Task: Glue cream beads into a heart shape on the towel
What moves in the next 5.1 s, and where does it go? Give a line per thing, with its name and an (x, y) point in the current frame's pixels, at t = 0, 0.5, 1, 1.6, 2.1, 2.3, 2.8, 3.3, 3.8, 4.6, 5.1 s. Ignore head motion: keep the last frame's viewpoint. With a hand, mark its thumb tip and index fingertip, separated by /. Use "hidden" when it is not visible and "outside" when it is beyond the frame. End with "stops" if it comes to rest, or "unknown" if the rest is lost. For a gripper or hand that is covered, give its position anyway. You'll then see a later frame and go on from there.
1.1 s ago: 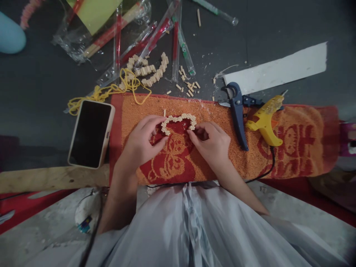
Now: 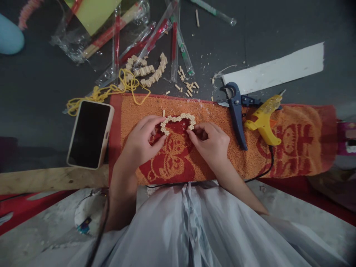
yellow hot glue gun: (264, 118) (264, 118) (264, 118) (264, 118) (264, 118) (264, 118) (264, 118) (264, 118) (264, 118) (265, 115) (313, 129)
small cream bead cluster: (191, 128) (192, 128) (192, 128) (192, 128) (192, 128) (191, 128) (191, 127) (193, 139) (197, 144) (195, 141) (194, 138)
left hand: (163, 136)/(166, 120) (163, 136)/(167, 120) (163, 136)/(166, 120) (164, 137)/(166, 120) (164, 137)/(166, 120) (164, 137)/(166, 120) (164, 137)/(167, 120) (187, 146)/(187, 135) (199, 150)/(195, 143) (196, 147)/(193, 141) (194, 145)/(190, 138)
right hand: (189, 130)/(194, 133) (191, 130)/(194, 134) (191, 130)/(194, 134) (191, 130)/(194, 134) (191, 131)/(194, 134) (191, 131)/(194, 134) (191, 130)/(194, 133) (193, 142)/(196, 142) (227, 134)/(226, 129) (255, 128)/(267, 121) (283, 137)/(279, 143)

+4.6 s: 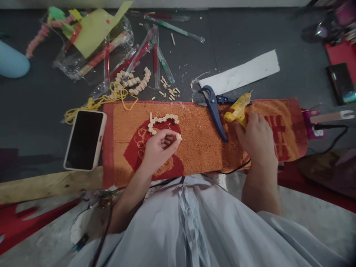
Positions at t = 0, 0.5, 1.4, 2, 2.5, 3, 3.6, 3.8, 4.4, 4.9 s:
yellow hot glue gun: (240, 111) (267, 115) (215, 142) (216, 143) (218, 142) (216, 140) (226, 120) (230, 111) stops
small cream bead cluster: (179, 137) (178, 136) (178, 134) (178, 134) (178, 135) (178, 135) (178, 135) (178, 134) (177, 130) (176, 126)
left hand: (180, 142)/(177, 138) (179, 141)/(176, 136) (177, 139)/(177, 133) (176, 139)/(177, 132) (176, 139)/(177, 133) (176, 140)/(177, 133) (176, 139)/(177, 132) (177, 138)/(177, 132) (177, 132)/(177, 131) (176, 129)/(175, 131)
right hand: (234, 123)/(243, 116) (248, 125)/(247, 131) (210, 152)/(214, 161) (210, 154)/(212, 159) (210, 153)/(213, 159) (209, 150)/(208, 155) (227, 134)/(229, 121) (232, 124)/(234, 111) (188, 131)/(183, 124) (181, 129)/(179, 131)

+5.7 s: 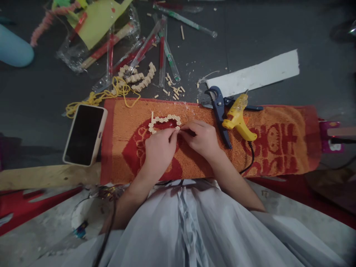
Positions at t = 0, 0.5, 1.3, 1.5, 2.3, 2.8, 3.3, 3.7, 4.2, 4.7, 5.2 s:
left hand: (174, 132)/(175, 134) (175, 133)/(175, 136) (174, 133)/(174, 134) (175, 132)/(174, 132) (177, 131)/(175, 127) (176, 131)/(175, 128) (177, 131)/(173, 126) (176, 131)/(175, 128) (176, 130)/(175, 127) (176, 130)/(175, 126) (175, 128)/(173, 124)
right hand: (179, 130)/(179, 132) (180, 130)/(179, 131) (180, 129)/(178, 130) (182, 130)/(180, 130) (184, 120)/(173, 118) (184, 120)/(173, 118) (184, 125)/(173, 116) (183, 126)/(173, 119) (183, 126)/(172, 118) (182, 124)/(173, 117) (178, 122)/(171, 113)

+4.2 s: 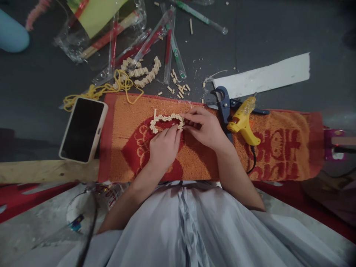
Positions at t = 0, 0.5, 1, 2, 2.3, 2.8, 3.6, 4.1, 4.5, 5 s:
left hand: (179, 130)/(178, 126) (179, 130)/(177, 126) (178, 128)/(175, 123) (177, 131)/(176, 127) (178, 132)/(175, 127) (178, 132)/(176, 128) (178, 131)/(176, 129) (172, 142)/(172, 139) (152, 137)/(150, 118) (155, 134)/(155, 121)
right hand: (186, 126)/(176, 117) (185, 124)/(176, 116) (182, 121)/(175, 112) (183, 124)/(177, 116) (185, 125)/(177, 117) (187, 124)/(176, 118) (187, 123)/(176, 119) (186, 130)/(178, 116) (176, 134)/(176, 117) (179, 130)/(175, 117)

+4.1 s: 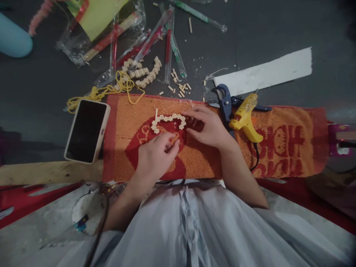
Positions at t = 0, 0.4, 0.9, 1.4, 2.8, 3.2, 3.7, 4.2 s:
left hand: (174, 141)/(174, 138) (154, 137)/(152, 118) (157, 134)/(157, 120) (163, 134)/(162, 119) (157, 135)/(155, 125) (157, 135)/(155, 125) (157, 136)/(155, 122) (155, 135)/(155, 122)
right hand: (188, 128)/(179, 115) (178, 133)/(178, 116) (181, 129)/(177, 116) (187, 130)/(183, 115) (178, 134)/(178, 117) (177, 133)/(178, 119) (178, 133)/(177, 117) (180, 132)/(177, 117)

